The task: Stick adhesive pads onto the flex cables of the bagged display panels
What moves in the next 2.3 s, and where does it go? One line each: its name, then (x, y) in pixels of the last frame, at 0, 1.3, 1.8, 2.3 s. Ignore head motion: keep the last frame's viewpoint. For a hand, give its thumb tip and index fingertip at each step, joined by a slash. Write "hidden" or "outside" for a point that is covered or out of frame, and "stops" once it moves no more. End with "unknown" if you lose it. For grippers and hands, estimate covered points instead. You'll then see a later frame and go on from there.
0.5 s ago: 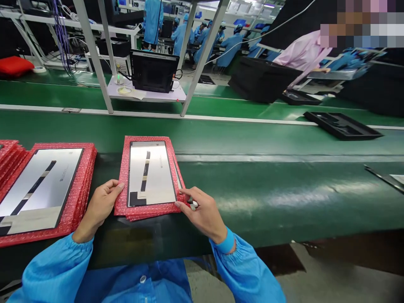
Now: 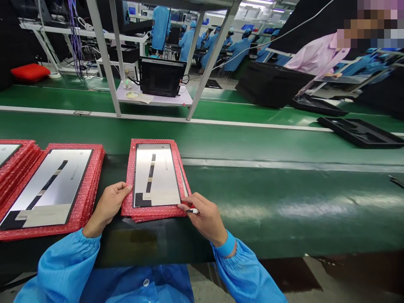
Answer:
display panel on red bubble bag: (156, 175) (97, 173) (53, 185) (57, 186)
black and white tweezers: (193, 210) (224, 195) (219, 193) (219, 193)
left hand: (135, 186)/(134, 191) (71, 194)/(71, 194) (19, 204)/(8, 213) (29, 196)/(4, 203)
right hand: (183, 203)/(181, 203) (212, 183)/(210, 189) (207, 184)/(207, 189) (206, 184)/(207, 190)

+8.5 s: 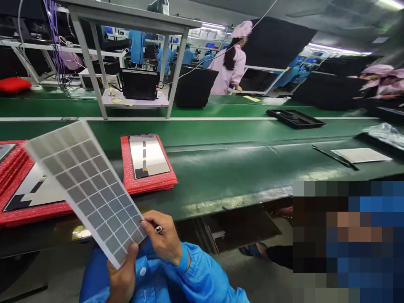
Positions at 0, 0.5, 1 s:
black and white tweezers: (158, 228) (159, 220) (199, 207)
sheet of grey adhesive pads: (88, 192) (73, 244) (127, 220)
clear sheet of yellow tape strips: (79, 229) (127, 208) (160, 199)
right hand: (143, 220)/(139, 224) (154, 216)/(146, 208) (191, 201)/(184, 199)

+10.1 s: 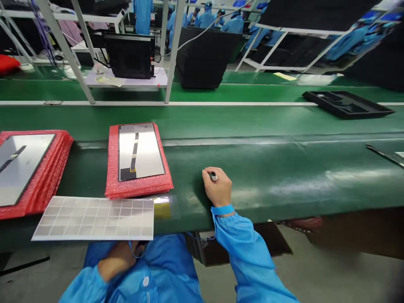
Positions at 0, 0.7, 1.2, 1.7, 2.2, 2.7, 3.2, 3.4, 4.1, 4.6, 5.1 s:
black and white tweezers: (213, 176) (195, 201) (191, 226) (196, 233) (211, 205) (203, 208) stops
right hand: (206, 171)/(204, 173) (191, 194)/(186, 192) (177, 219)/(175, 208) (188, 218)/(182, 212) (191, 197)/(194, 208) (187, 205)/(187, 205) stops

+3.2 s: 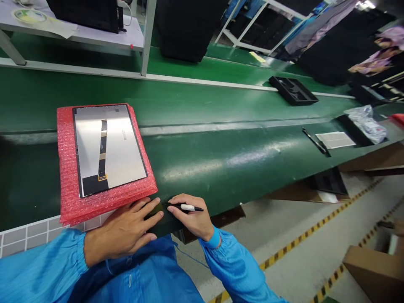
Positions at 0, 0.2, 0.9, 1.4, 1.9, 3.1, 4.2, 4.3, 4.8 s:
black and white tweezers: (186, 207) (185, 208) (185, 207) (185, 207) (185, 206) (191, 188) (131, 164) stops
small yellow tape strip: hidden hidden hidden hidden hidden (152, 193) (97, 177) stops
left hand: (150, 233)/(163, 214) (151, 232)/(162, 214) (151, 233)/(163, 214) (151, 233)/(163, 214) (151, 233)/(163, 214) (156, 250)/(163, 233) (83, 198)/(91, 186) stops
right hand: (168, 206)/(169, 206) (168, 207)/(169, 205) (168, 206)/(168, 205) (168, 205)/(168, 204) (168, 205)/(168, 204) (168, 189)/(177, 186) (112, 168)/(124, 168) stops

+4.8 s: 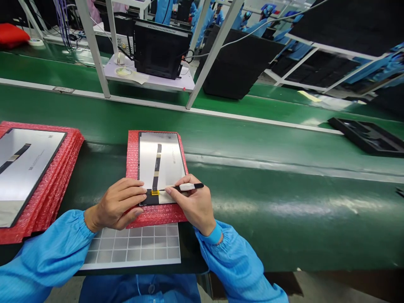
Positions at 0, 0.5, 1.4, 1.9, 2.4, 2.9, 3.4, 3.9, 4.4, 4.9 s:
black and white tweezers: (184, 187) (184, 187) (183, 187) (186, 187) (186, 187) (215, 205) (217, 252) (217, 242) (210, 241) (208, 241)
left hand: (139, 208)/(148, 199) (140, 208)/(148, 199) (141, 228)/(154, 202) (146, 244)/(161, 201) (138, 239)/(155, 203) (137, 230)/(153, 206) (156, 298)/(173, 262) (174, 267)/(186, 254) (172, 257)/(187, 247) (171, 258)/(186, 246)
right hand: (167, 187)/(176, 189) (167, 187)/(176, 189) (167, 187)/(176, 190) (170, 185)/(177, 186) (170, 185)/(177, 184) (193, 199)/(197, 199) (199, 251)/(200, 249) (199, 237)/(199, 236) (193, 236)/(193, 236) (192, 236)/(193, 235)

